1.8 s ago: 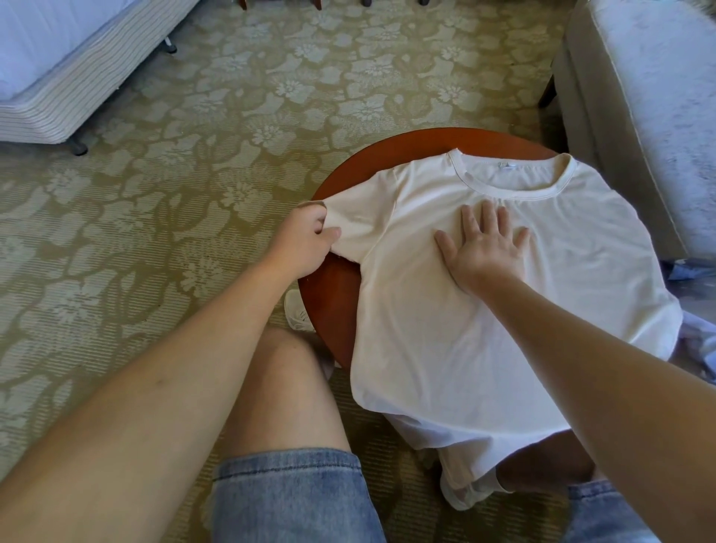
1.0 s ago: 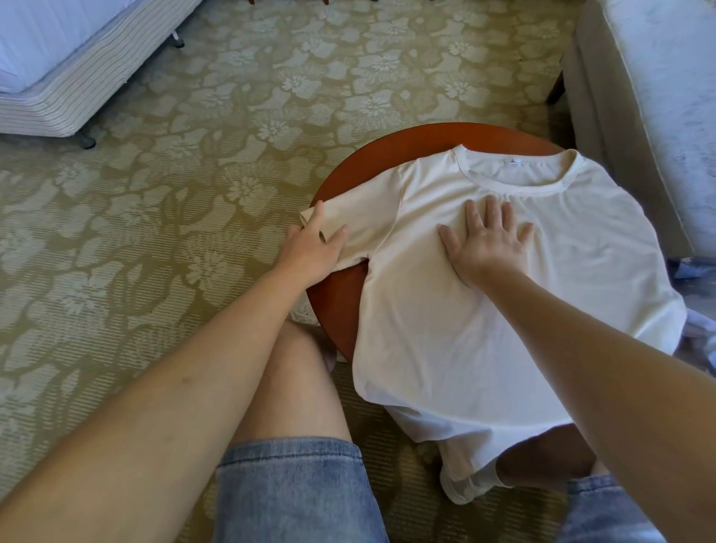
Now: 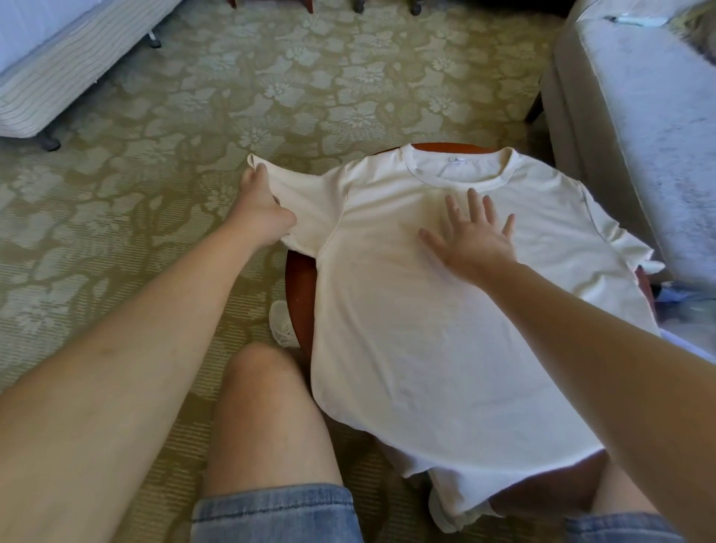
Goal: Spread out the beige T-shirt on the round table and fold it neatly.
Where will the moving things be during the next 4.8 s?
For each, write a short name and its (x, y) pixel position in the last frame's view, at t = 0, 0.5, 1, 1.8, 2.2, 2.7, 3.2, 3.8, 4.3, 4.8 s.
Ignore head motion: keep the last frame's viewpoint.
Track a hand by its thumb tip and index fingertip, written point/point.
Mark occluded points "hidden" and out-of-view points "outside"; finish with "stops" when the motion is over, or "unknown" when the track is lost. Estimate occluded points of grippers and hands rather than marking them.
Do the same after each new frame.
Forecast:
beige T-shirt: (464, 313) (466, 312) (423, 308) (420, 277) (433, 276) (433, 278) (431, 278) (429, 277) (421, 277) (429, 268)
left hand: (283, 216)/(255, 163) (412, 243)/(384, 204) (379, 250)/(355, 209) (585, 265)/(581, 220) (596, 264)/(578, 223) (583, 255)/(566, 220) (591, 265)/(569, 221) (592, 269)/(570, 227) (599, 275)/(574, 226) (580, 243)/(557, 197)
right hand: (421, 229)/(452, 193) (470, 264)/(494, 231) (433, 269)/(467, 232) (666, 262)/(654, 282) (688, 222)/(696, 224) (635, 269)/(628, 257) (672, 256)/(666, 278) (704, 268)/(691, 256) (634, 267)/(606, 280) (675, 219)/(654, 233)

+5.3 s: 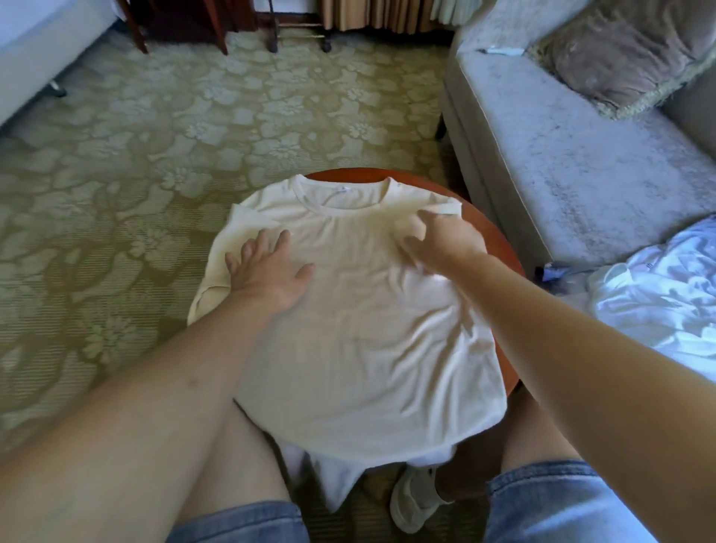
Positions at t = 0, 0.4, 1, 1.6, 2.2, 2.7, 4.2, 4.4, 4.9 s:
beige T-shirt: (352, 319) (351, 315) (367, 312) (365, 325) (370, 309) (370, 277) (392, 307) (394, 332) (392, 414)
left hand: (310, 261)/(284, 227) (311, 273)/(279, 244) (327, 243)/(299, 222) (241, 351)/(201, 311) (240, 241)/(249, 225) (258, 293)/(235, 279) (228, 311)/(248, 317) (191, 301)/(209, 302) (142, 383)/(169, 382)
right hand: (413, 230)/(418, 207) (404, 289)/(425, 261) (425, 256)/(449, 230) (512, 358)/(543, 341) (517, 266)/(494, 255) (489, 321)/(505, 296) (550, 341)/(536, 334) (588, 320)/(571, 317) (664, 385)/(646, 400)

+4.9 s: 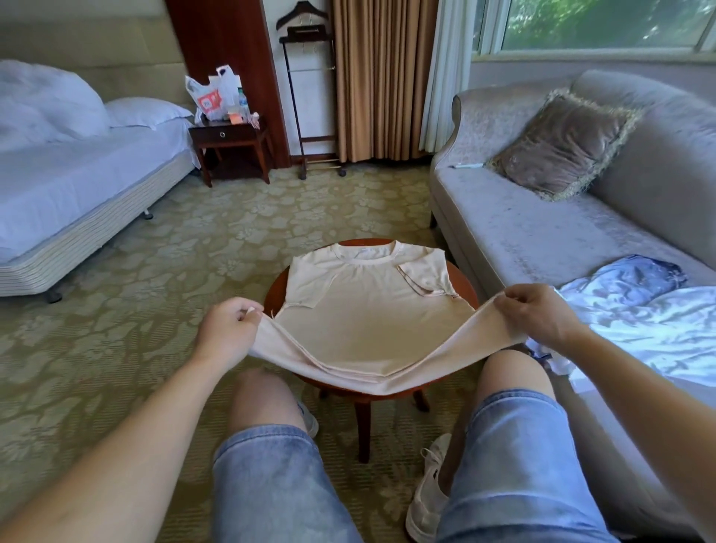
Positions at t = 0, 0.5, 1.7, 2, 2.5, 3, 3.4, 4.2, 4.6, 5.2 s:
beige T-shirt: (369, 319) (375, 314) (373, 308) (372, 305) (373, 314) (372, 314) (374, 314) (363, 303) (392, 308) (384, 313)
left hand: (254, 309)/(265, 309) (256, 267)/(256, 269) (327, 286)/(308, 279) (323, 292)/(304, 284) (323, 303)/(302, 291) (314, 304)/(300, 293) (304, 299)/(293, 284) (339, 260)/(340, 240) (421, 278)/(410, 259) (384, 320)/(374, 291)
right hand: (498, 296)/(492, 305) (489, 251)/(486, 253) (408, 285)/(422, 274) (408, 288)/(424, 277) (412, 301)/(429, 288) (412, 302)/(428, 288) (411, 305)/(426, 290) (420, 283)/(417, 284) (446, 282)/(442, 292) (405, 296)/(405, 293)

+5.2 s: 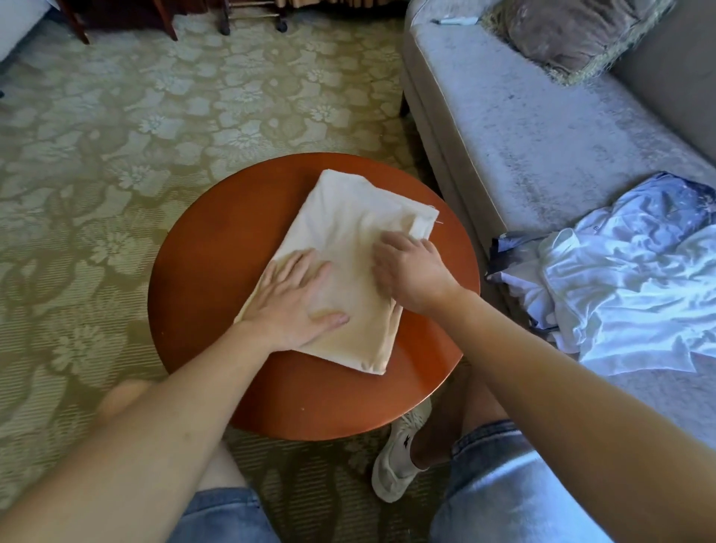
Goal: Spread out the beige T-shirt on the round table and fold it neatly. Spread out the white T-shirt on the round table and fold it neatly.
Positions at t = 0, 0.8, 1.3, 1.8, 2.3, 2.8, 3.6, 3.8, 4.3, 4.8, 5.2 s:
beige T-shirt: (345, 269) (338, 279) (341, 284) (348, 304) (440, 267) outside outside outside hidden hidden hidden
white T-shirt: (632, 297) (632, 297) (632, 297) (632, 297) (632, 297) (632, 297) (632, 297) (632, 297) (632, 297) (686, 296) outside
left hand: (345, 310)/(328, 255) (254, 286)/(231, 284) (251, 288)/(255, 280) (251, 306)/(248, 279) (332, 251)/(332, 204) outside outside outside/(696, 358) (527, 263)/(517, 246) (513, 260)/(507, 242) (663, 291)/(640, 232)
right hand: (376, 266)/(375, 255) (416, 253)/(438, 257) (419, 263)/(422, 252) (439, 281)/(437, 270) (598, 283)/(623, 272) unknown

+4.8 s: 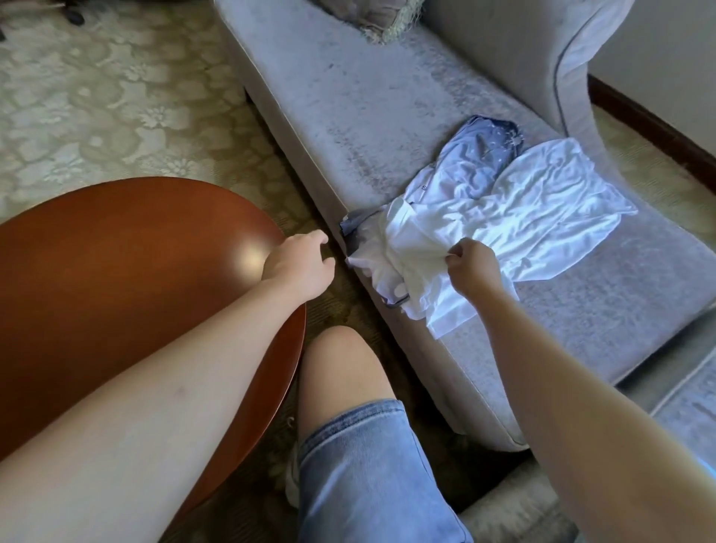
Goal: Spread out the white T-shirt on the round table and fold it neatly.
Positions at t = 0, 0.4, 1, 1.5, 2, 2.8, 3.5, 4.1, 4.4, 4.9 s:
white T-shirt: (503, 230) (529, 263) (191, 193) hidden (51, 293) (53, 357) outside outside outside hidden
left hand: (331, 252)/(325, 233) (421, 264)/(398, 207) unknown
right hand: (457, 256)/(451, 260) (552, 182)/(544, 179) unknown

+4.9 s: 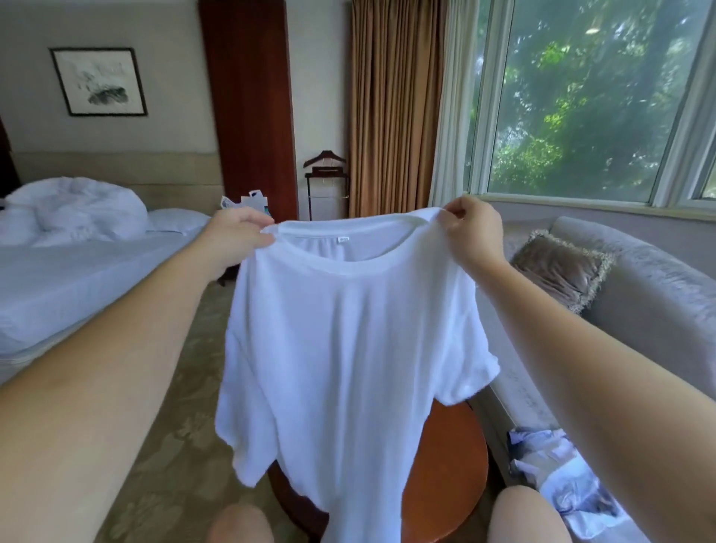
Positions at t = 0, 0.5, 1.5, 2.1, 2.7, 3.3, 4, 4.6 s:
white T-shirt: (352, 358) (359, 350) (358, 419) (364, 393) (361, 390) (358, 400) (363, 394) (365, 393)
left hand: (271, 238)/(276, 223) (321, 254)/(311, 244) (345, 525)/(339, 534) (322, 417)/(334, 419) (308, 331)/(320, 329) (305, 361)/(311, 351) (355, 377)/(351, 384) (343, 380)/(346, 367)
right hand: (447, 211)/(442, 214) (418, 254)/(418, 241) (360, 498)/(366, 497) (385, 402)/(396, 424) (415, 380)/(411, 389) (397, 399)/(395, 400) (380, 446)/(397, 449) (405, 383)/(414, 366)

